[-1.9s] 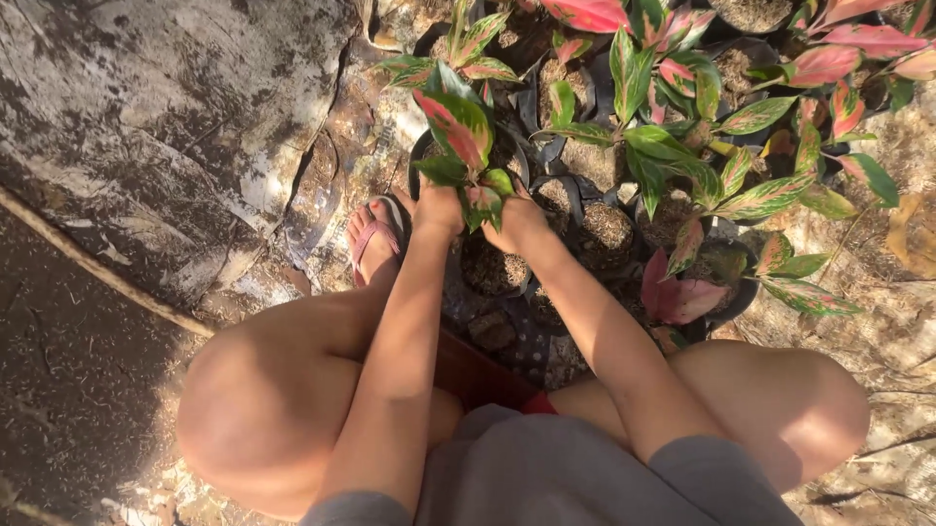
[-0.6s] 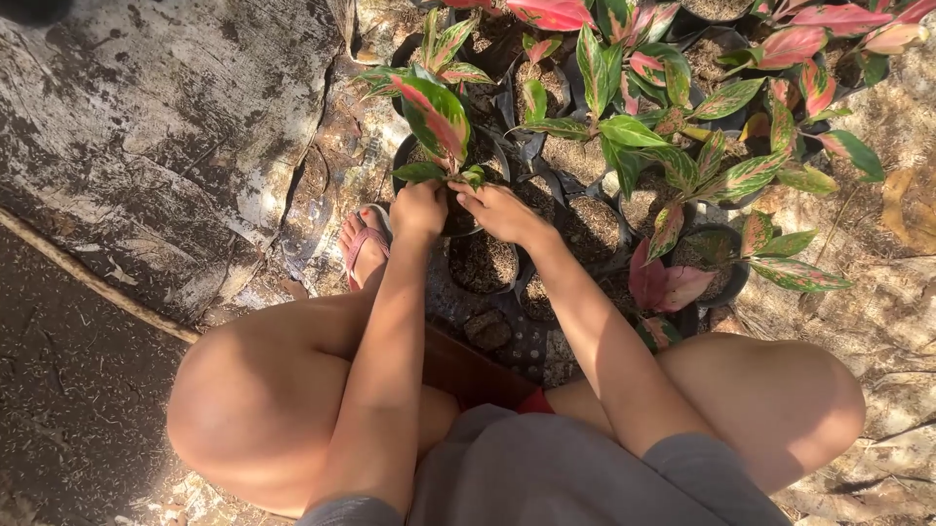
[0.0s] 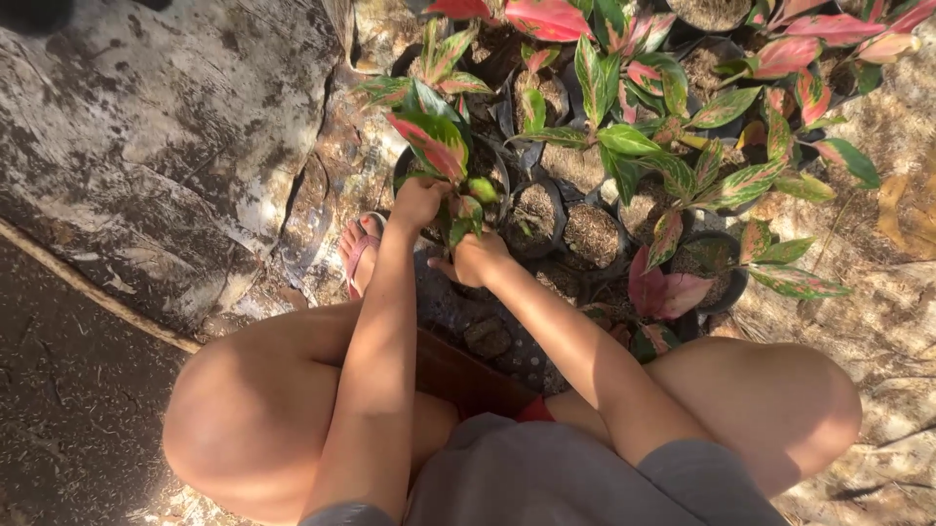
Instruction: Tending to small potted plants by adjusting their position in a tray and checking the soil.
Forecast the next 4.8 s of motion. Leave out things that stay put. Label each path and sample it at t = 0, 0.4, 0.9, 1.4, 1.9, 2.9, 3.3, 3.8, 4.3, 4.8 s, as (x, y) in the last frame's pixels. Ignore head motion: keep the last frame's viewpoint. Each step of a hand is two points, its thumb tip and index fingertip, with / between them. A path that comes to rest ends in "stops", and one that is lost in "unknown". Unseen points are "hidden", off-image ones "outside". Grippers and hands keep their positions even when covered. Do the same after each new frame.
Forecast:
left hand: (439, 183)/(445, 186) (437, 203)/(440, 179) (448, 193)/(444, 198) (422, 216)/(428, 200) (418, 204)/(426, 211) (410, 207)/(424, 205) (416, 210)/(421, 212) (415, 205)/(421, 212) (426, 212)/(427, 202) (434, 216)/(435, 201)
right hand: (431, 256)/(461, 258) (435, 254)/(457, 241) (439, 234)/(452, 217) (480, 214)/(486, 215) (457, 217)/(466, 208) (487, 211)/(490, 209) (470, 219)/(464, 209) (491, 223)/(495, 234) (456, 239)/(462, 206) (454, 258)/(466, 229)

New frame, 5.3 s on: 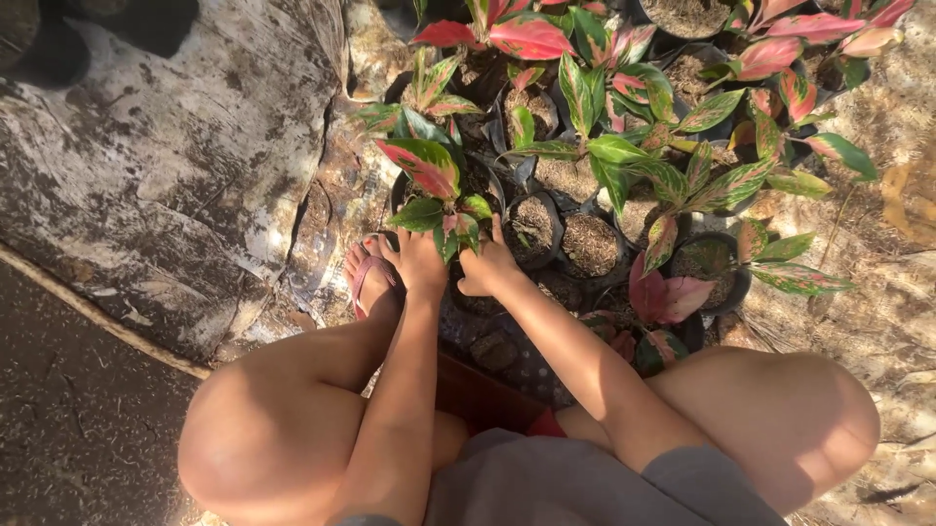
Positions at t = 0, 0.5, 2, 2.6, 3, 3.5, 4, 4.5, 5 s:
left hand: (434, 240)/(435, 223) (445, 229)/(439, 219) (388, 139)/(396, 123) (406, 157)/(410, 135) (407, 184)/(415, 179) (439, 208)/(431, 188) (444, 214)/(431, 204) (442, 239)/(431, 200) (446, 240)/(434, 197)
right hand: (456, 281)/(474, 281) (477, 248)/(479, 227) (472, 245)/(477, 242) (434, 218)/(431, 200) (433, 237)/(427, 217) (453, 225)/(444, 225) (465, 204)/(460, 204) (471, 187)/(437, 158) (472, 202)/(461, 167)

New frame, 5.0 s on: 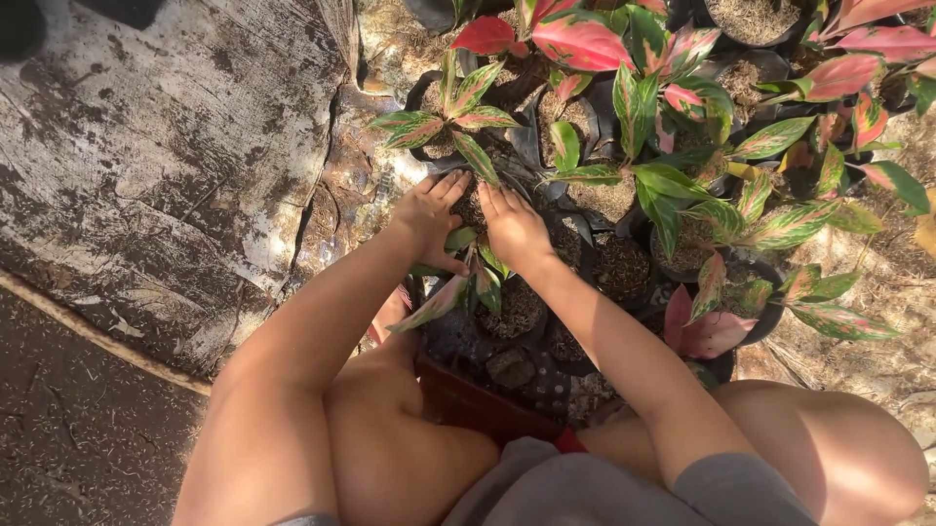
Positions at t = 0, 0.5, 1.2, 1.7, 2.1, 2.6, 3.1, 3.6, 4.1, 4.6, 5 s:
left hand: (471, 275)/(455, 220) (486, 261)/(459, 205) (481, 272)/(445, 234) (488, 264)/(438, 263) (473, 265)/(440, 252) (469, 254)/(427, 250) (460, 262)/(432, 249) (466, 266)/(430, 251) (449, 250)/(423, 219) (564, 160)/(553, 173) (607, 209)/(607, 210)
right hand: (494, 223)/(484, 185) (496, 229)/(480, 192) (497, 212)/(480, 207) (482, 221)/(473, 197) (486, 214)/(457, 202) (502, 239)/(498, 242) (472, 205)/(468, 196) (487, 213)/(483, 218) (519, 248)/(487, 202) (862, 289)/(831, 233) (916, 326)/(907, 310)

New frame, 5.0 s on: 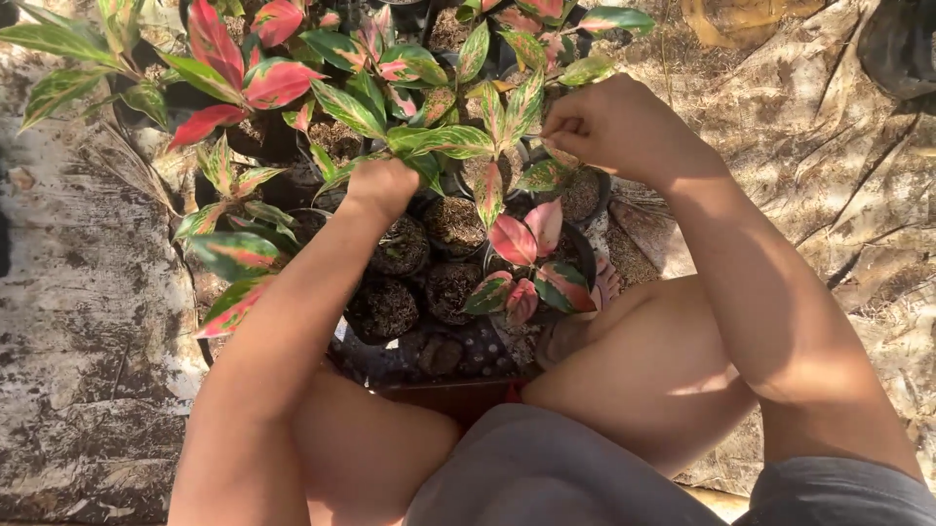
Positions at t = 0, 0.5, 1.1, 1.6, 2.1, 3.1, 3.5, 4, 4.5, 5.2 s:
potted plant with pink-speckled green leaves: (573, 187) (573, 187) (573, 187) (573, 187) (590, 180) (584, 189) (594, 187) (664, 77) (444, 169) (430, 146)
left hand: (389, 186)/(391, 187) (496, 157)/(533, 154) (543, 217)/(543, 211) (534, 281)/(543, 258) (547, 277)/(541, 262) (545, 277)/(546, 260) (545, 274)/(551, 256) (476, 247)/(471, 227) (383, 153)/(369, 171) (359, 162)/(345, 121)
right hand: (560, 143)/(551, 135) (600, 138)/(575, 127) (636, 175)/(620, 161) (639, 206)/(617, 199) (595, 217)/(573, 203) (591, 198)/(580, 196) (613, 199)/(616, 205) (703, 93)/(696, 106) (500, 187)/(480, 207) (427, 165)/(455, 90)

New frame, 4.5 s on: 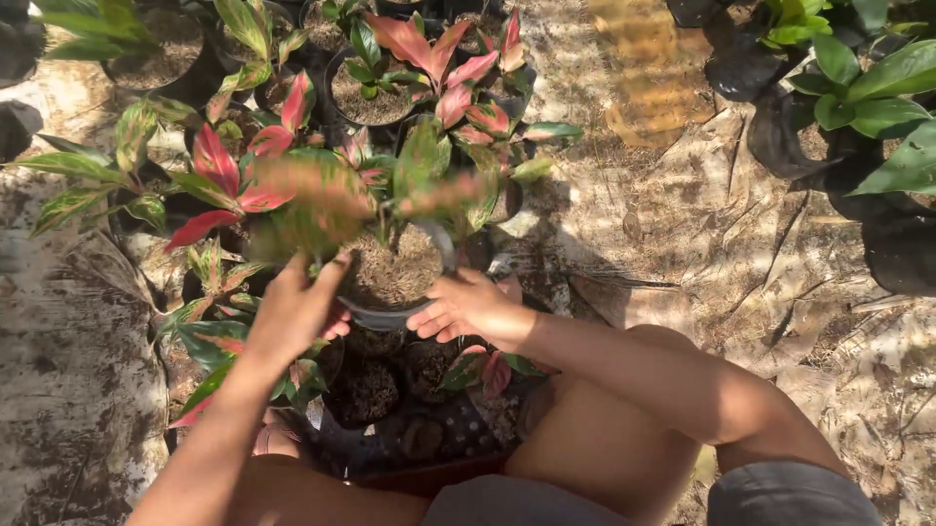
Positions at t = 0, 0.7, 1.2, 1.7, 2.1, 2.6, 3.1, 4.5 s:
potted plant with pink-speckled green leaves: (392, 263) (377, 246) (367, 236) (394, 273) (385, 272) (402, 279) (396, 276) (415, 312)
left hand: (339, 253)/(330, 267) (319, 260)/(310, 231) (299, 242)/(297, 248) (322, 264)/(332, 275) (317, 260)/(314, 280) (331, 271)/(338, 264) (321, 257)/(333, 279) (330, 297)/(345, 273)
right hand: (439, 275)/(426, 293) (373, 260)/(396, 205) (383, 249)/(437, 226) (419, 274)/(406, 214) (418, 257)/(417, 249) (408, 262)/(392, 207) (470, 197)/(464, 199) (465, 258)/(470, 282)

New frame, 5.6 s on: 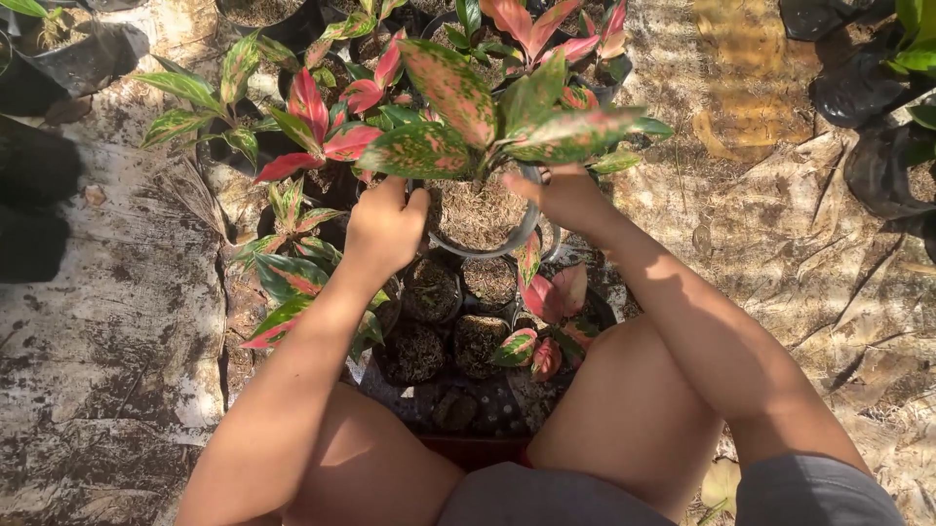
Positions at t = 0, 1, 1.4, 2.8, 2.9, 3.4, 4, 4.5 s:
potted plant with pink-speckled green leaves: (481, 197) (479, 202) (477, 199) (471, 180) (474, 181) (477, 183) (484, 189) (483, 190)
left hand: (415, 204)/(411, 201) (419, 204)/(420, 184) (416, 202)/(412, 185) (422, 201)/(426, 194) (427, 203)/(424, 190) (434, 187)/(432, 161) (441, 196)/(450, 228) (426, 206)/(423, 203)
right hand: (483, 160)/(516, 164) (508, 170)/(526, 182) (523, 167)/(530, 175) (510, 207)/(502, 219) (489, 225)/(478, 240) (487, 212)/(464, 220) (492, 204)/(462, 205) (488, 211)/(446, 201)

